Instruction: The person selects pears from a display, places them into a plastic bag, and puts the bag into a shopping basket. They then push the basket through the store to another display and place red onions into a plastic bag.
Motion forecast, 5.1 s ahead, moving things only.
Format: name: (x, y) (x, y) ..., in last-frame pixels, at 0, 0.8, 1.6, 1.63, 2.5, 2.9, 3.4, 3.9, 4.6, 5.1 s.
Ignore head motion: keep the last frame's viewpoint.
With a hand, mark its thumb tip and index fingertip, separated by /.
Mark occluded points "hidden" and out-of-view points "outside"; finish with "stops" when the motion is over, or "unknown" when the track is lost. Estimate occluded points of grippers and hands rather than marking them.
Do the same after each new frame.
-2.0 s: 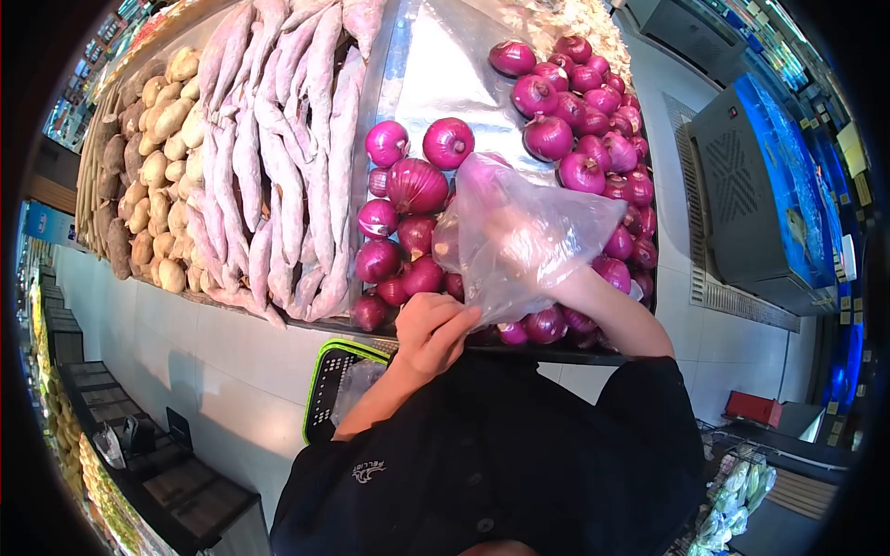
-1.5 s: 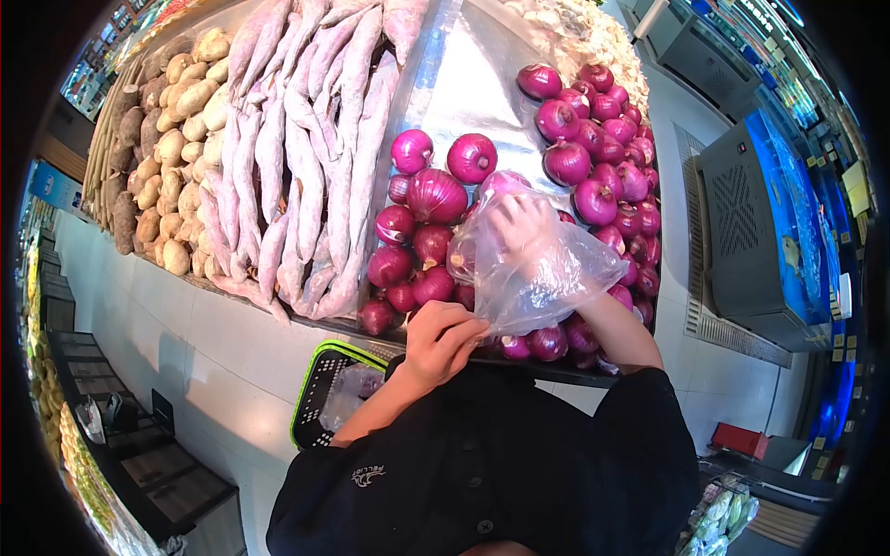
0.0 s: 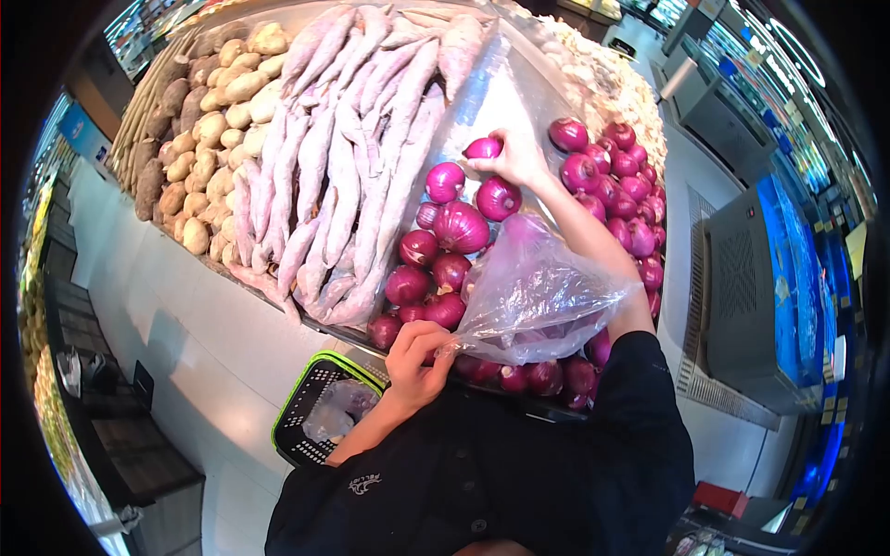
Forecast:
clear plastic bag: (535, 295) (543, 294) (530, 280) (531, 280) (516, 287) (502, 291) (503, 291) (517, 293) (568, 292) (562, 297)
small dark red onion: hidden hidden hidden hidden hidden hidden hidden hidden (615, 324) (573, 152)
left hand: (453, 342)/(449, 335) (455, 312)/(450, 308) (469, 314)/(465, 306) (469, 312)/(465, 304) (466, 316)/(462, 306) (456, 325)/(451, 313) (459, 327)/(456, 317) (465, 322)/(461, 314) (491, 331)/(492, 323) (481, 333)/(480, 324)
right hand: (475, 164)/(491, 144) (624, 253)/(626, 243) (521, 301)/(516, 287) (520, 298)/(514, 284) (508, 296)/(504, 281) (485, 316)/(481, 291) (480, 315)/(487, 281) (502, 325)/(501, 283) (620, 355)/(613, 298) (561, 169)/(571, 136)

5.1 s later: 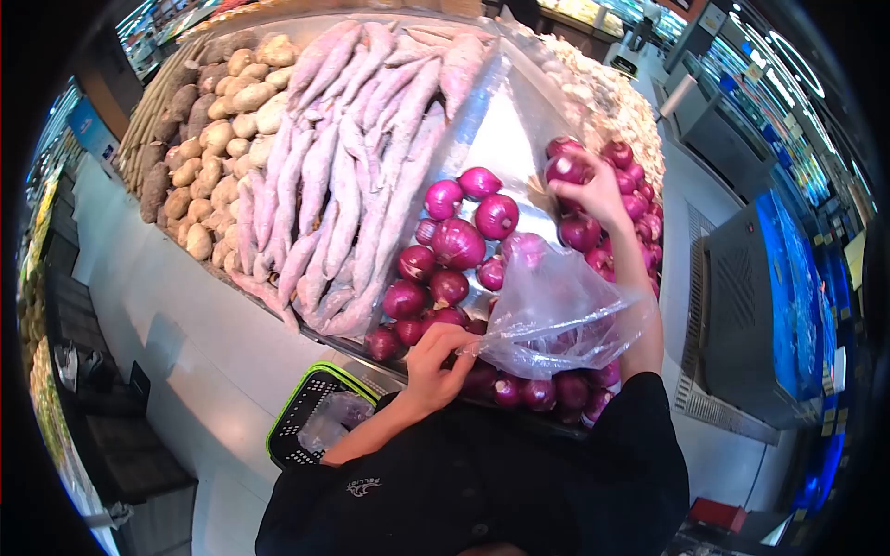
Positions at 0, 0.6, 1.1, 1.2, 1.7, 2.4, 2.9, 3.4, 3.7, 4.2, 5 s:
clear plastic bag: (553, 313) (524, 321) (531, 319) (531, 319) (540, 302) (529, 309) (522, 309) (538, 312) (540, 313) (520, 310) (532, 298)
small dark red onion: (569, 171) (540, 211) stops
left hand: (473, 347)/(473, 337) (434, 350)/(438, 337) (445, 351)/(449, 339) (446, 347)/(449, 336) (458, 336)/(464, 326) (460, 335)/(455, 315) (460, 329)/(458, 316) (486, 345)/(482, 315) (500, 353)/(494, 308) (464, 320)/(467, 304) (471, 324)/(477, 307)
right hand: (556, 188)/(567, 155) (531, 230)/(539, 196) (536, 225)/(542, 196) (545, 227)/(549, 196) (522, 352)/(502, 340) (535, 306)/(526, 281) (506, 310)/(498, 297) (546, 322)/(551, 311) (526, 323)/(522, 309) (506, 306)/(507, 278) (530, 271)/(542, 241)

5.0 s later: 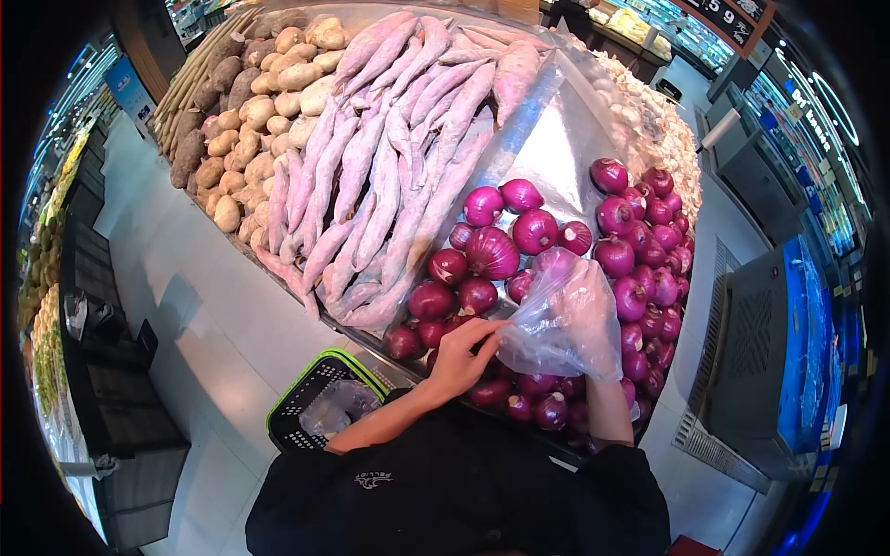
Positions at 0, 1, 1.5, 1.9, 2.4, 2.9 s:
clear plastic bag: (560, 320) (571, 344) (559, 387) (546, 364) (496, 321) (489, 325)
round red onion: (556, 268) (555, 303) (509, 352) (515, 334) (620, 249) (579, 242)
left hand: (497, 338)/(506, 322) (497, 339)/(506, 312) (497, 317)/(523, 323) (459, 306)/(480, 311) (429, 306)/(446, 302) (430, 332)/(435, 311)
right hand: (561, 292)/(578, 263) (562, 339)/(574, 288) (535, 368)/(528, 321) (516, 360)/(512, 313) (609, 266)/(634, 232) (569, 252)/(598, 228)

